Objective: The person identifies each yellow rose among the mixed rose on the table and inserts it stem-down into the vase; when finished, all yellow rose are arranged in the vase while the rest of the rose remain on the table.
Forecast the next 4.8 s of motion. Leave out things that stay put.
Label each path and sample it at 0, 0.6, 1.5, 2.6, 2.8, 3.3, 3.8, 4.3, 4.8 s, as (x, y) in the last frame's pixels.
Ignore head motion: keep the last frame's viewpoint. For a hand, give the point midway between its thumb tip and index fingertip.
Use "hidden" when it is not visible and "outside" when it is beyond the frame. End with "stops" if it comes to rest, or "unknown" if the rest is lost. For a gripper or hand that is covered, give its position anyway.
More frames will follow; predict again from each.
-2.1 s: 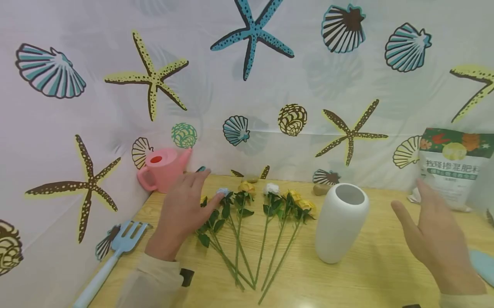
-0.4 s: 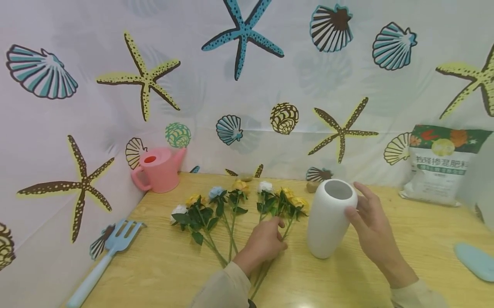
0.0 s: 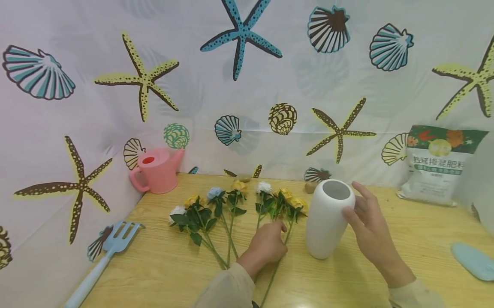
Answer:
yellow rose: (293, 219) (297, 197) (258, 110) (311, 136) (314, 138) (325, 147) (345, 179) (337, 173) (337, 173)
left hand: (276, 234) (287, 213) (272, 130) (309, 163) (311, 164) (317, 168) (320, 174) (295, 172) (271, 212)

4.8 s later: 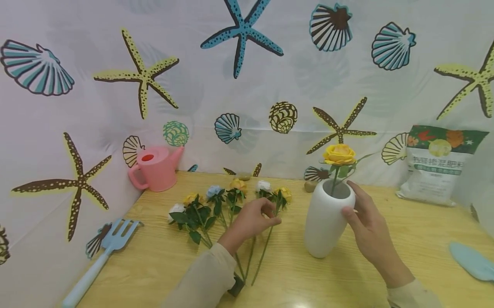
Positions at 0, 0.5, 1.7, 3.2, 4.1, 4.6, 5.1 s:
yellow rose: (280, 204) (279, 205) (261, 157) (300, 128) (313, 143) (324, 145) (325, 162)
left hand: (271, 211) (267, 227) (265, 180) (306, 162) (308, 162) (318, 163) (316, 178)

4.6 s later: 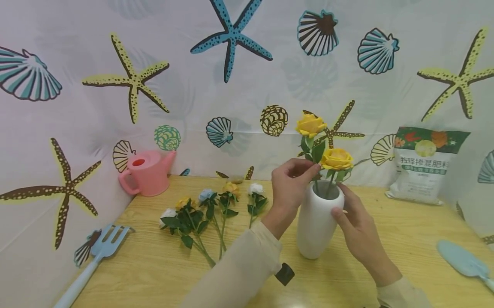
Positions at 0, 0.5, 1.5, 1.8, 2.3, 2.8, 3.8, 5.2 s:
yellow rose: (313, 147) (312, 163) (317, 161) stops
yellow rose: (228, 204) (228, 204) (228, 204) (227, 203) (233, 163) (228, 140) (270, 141) (305, 169)
left hand: (307, 165) (306, 179) (222, 214) (221, 220) (229, 188) (249, 164) (288, 165) (298, 175)

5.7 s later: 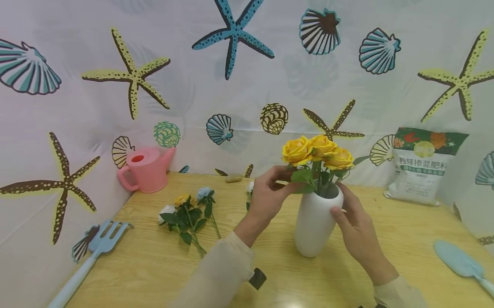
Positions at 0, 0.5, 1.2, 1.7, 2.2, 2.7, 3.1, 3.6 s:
yellow rose: (188, 214) (188, 214) (189, 210) (190, 210) (206, 185) (257, 141) hidden (308, 147)
left hand: (289, 176) (219, 187) (194, 216) (193, 215) (201, 192) (229, 158) (251, 150) (287, 161)

